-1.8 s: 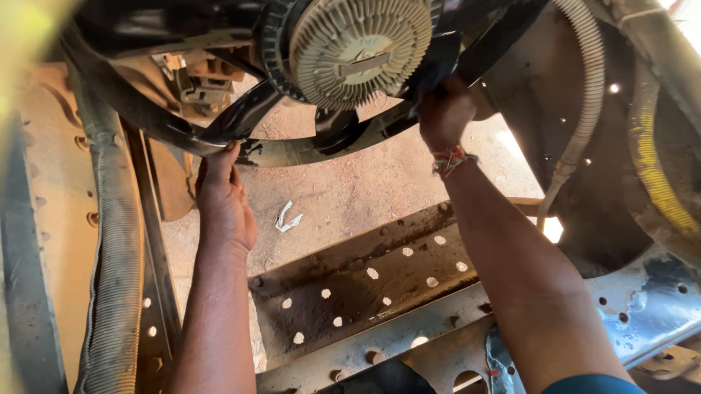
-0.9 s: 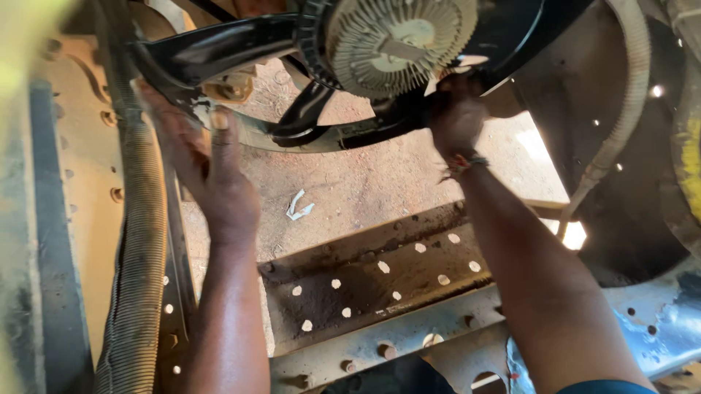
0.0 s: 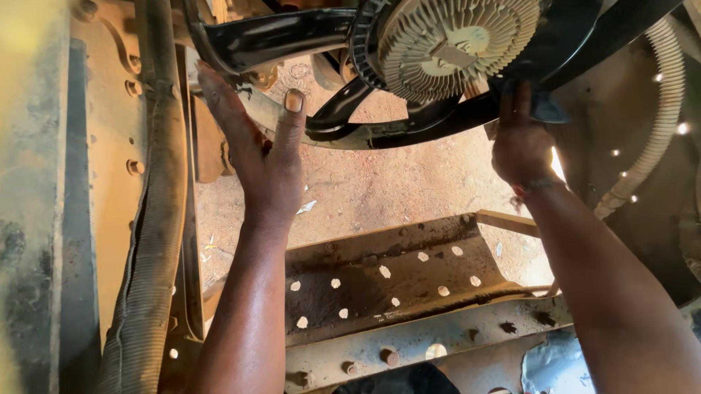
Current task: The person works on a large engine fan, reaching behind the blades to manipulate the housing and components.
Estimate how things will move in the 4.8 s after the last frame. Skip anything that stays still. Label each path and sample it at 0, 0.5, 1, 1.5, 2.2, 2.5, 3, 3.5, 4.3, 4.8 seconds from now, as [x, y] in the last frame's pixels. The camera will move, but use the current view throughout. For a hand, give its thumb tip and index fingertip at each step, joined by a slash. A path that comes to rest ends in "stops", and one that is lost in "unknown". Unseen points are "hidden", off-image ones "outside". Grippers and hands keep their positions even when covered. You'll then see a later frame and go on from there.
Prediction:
dark blue cloth: [537, 104] [482, 117] [391, 145] [402, 139] [394, 134] [440, 124] [461, 110] [398, 139] [356, 139] [332, 125]
left hand: [295, 102]/[202, 78] [297, 106]/[202, 83] [295, 107]/[213, 98] [295, 103]/[194, 78] [298, 105]/[199, 81] [297, 109]/[210, 95] [298, 115]/[221, 106] [305, 118]/[224, 99] [302, 121]/[272, 107] [283, 96]/[190, 66]
right hand: [503, 134]/[506, 91] [478, 129]/[473, 120] [397, 126]/[387, 120] [391, 175]/[379, 126] [401, 168]/[396, 121] [428, 157]/[443, 112] [441, 144]/[464, 96] [407, 192]/[419, 131] [365, 173]/[345, 130] [344, 185]/[336, 129]

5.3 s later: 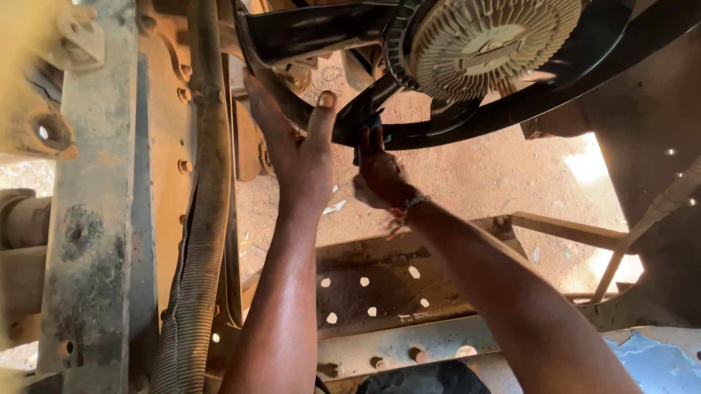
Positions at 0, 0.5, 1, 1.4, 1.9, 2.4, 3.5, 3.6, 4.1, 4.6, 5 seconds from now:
dark blue cloth: [369, 131] [363, 132] [440, 118] [388, 137] [370, 136] hidden hidden [383, 175] [372, 149] [323, 91] [268, 82]
left hand: [327, 97]/[244, 75] [321, 96]/[244, 75] [318, 99]/[258, 90] [313, 100]/[269, 81] [310, 104]/[281, 89] [290, 109]/[305, 105] [274, 114]/[286, 102] [275, 113]/[286, 101] [264, 112]/[275, 98] [223, 121]/[252, 88] [221, 113]/[261, 99]
right hand: [370, 166]/[364, 119] [356, 173]/[354, 123] [426, 156]/[440, 109] [365, 174]/[369, 137] [358, 146]/[348, 144] [360, 144]/[371, 134] [373, 147]/[379, 131] [367, 144]/[375, 130] [383, 136]/[374, 134] [331, 97]/[329, 80] [300, 122]/[278, 94]

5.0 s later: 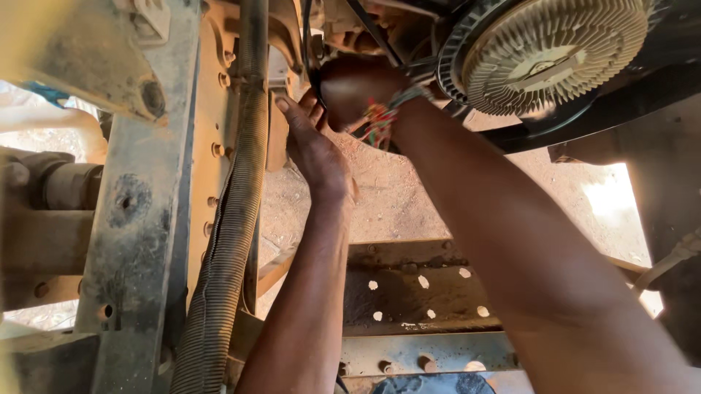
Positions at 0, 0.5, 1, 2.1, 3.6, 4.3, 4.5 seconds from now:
black engine fan with finned metal hub: [539, 57] [538, 58] [531, 57] [544, 67] [540, 55] [561, 53] [537, 63]
dark blue cloth: [320, 82] hidden hidden [401, 172] [411, 153] [544, 11] outside
left hand: [280, 106]/[311, 98] [286, 103]/[295, 83] [303, 97]/[321, 80] [301, 110]/[307, 99] [341, 96]/[312, 88] [375, 102]/[313, 78] [378, 102]/[315, 74]
right hand: [345, 123]/[327, 94] [387, 156]/[394, 139] [388, 150]/[385, 107] [397, 163]/[403, 157] [419, 155]/[414, 149] [479, 36]/[472, 26] outside

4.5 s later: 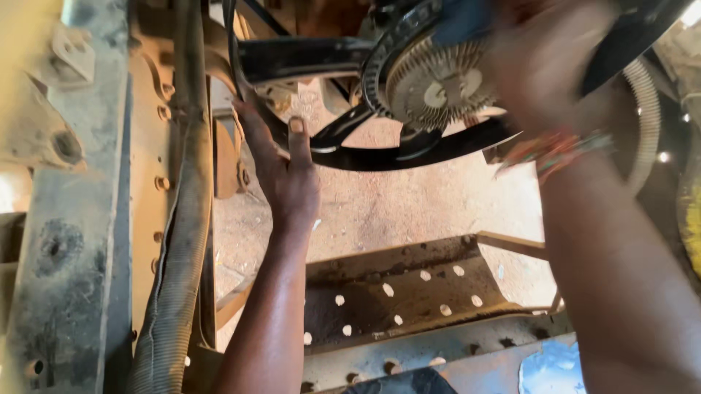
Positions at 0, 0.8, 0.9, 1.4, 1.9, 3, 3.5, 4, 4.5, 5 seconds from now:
dark blue cloth: [462, 22] [492, 33] [500, 37] [512, 32] hidden hidden hidden hidden [510, 18] outside
left hand: [300, 127]/[238, 105] [302, 125]/[237, 106] [303, 124]/[238, 106] [305, 127]/[239, 108] [305, 127]/[238, 111] [302, 127]/[237, 107] [299, 124]/[235, 102] [296, 120]/[235, 95] [298, 120]/[235, 91] [283, 129]/[248, 111]
right hand: [480, 12]/[482, 19] [522, 18]/[522, 17] [521, 36]/[521, 27] [534, 13]/[528, 16] [479, 5]/[473, 10] [450, 11]/[455, 4] [457, 18]/[467, 6] [483, 20]/[499, 4] [510, 3]/[502, 1] outside/[401, 9]

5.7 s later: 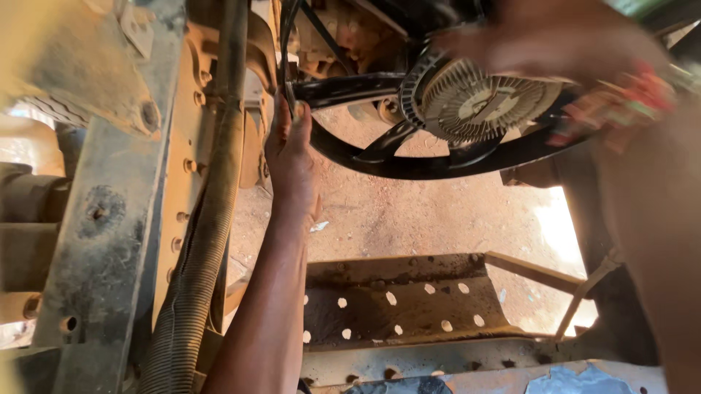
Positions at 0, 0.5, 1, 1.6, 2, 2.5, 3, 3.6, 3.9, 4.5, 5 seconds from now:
black engine fan with finned metal hub: [480, 93] [476, 94] [489, 93] [495, 93] [490, 95] [492, 88] [490, 94] [484, 94] [492, 94] [486, 97] [492, 92]
dark blue cloth: hidden hidden hidden [603, 47] [600, 29] [596, 43] [592, 57] [592, 51] [591, 47] [590, 40] [601, 37]
left hand: [305, 109]/[283, 91] [301, 109]/[279, 65] [309, 109]/[287, 92] [314, 100]/[282, 56] [315, 103]/[283, 56] [317, 99]/[278, 53] [299, 100]/[270, 63] [285, 103]/[279, 70] [285, 102]/[278, 91] [276, 103]/[268, 67] [307, 100]/[279, 67]
right hand: [500, 40]/[487, 15] [521, 35]/[512, 10] [559, 43]/[555, 17] [599, 58]/[599, 35] [613, 49]/[613, 26] [608, 45]/[610, 22] [621, 51]/[623, 28] [574, 33]/[571, 10] [606, 30]/[606, 7] [613, 23]/outside [622, 19]/outside

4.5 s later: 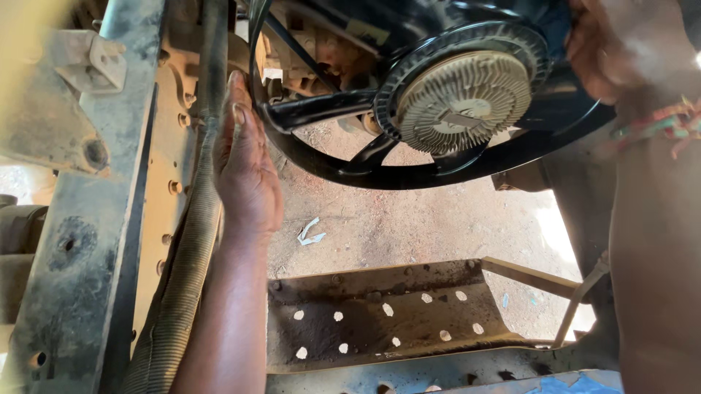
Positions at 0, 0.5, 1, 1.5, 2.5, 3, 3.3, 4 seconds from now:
dark blue cloth: [564, 44] [574, 40] [596, 36] [623, 30] hidden hidden [539, 15] [558, 31]
left hand: [244, 118]/[238, 81] [277, 113]/[251, 79] [286, 112]/[253, 73] [282, 110]/[251, 66] [274, 113]/[260, 96] [282, 115]/[256, 89] [276, 115]/[252, 88] [284, 115]/[254, 86]
right hand: [585, 26]/[589, 1] [595, 22]/outside [600, 17]/outside [602, 40]/[622, 11] outside/[550, 3] outside outside outside

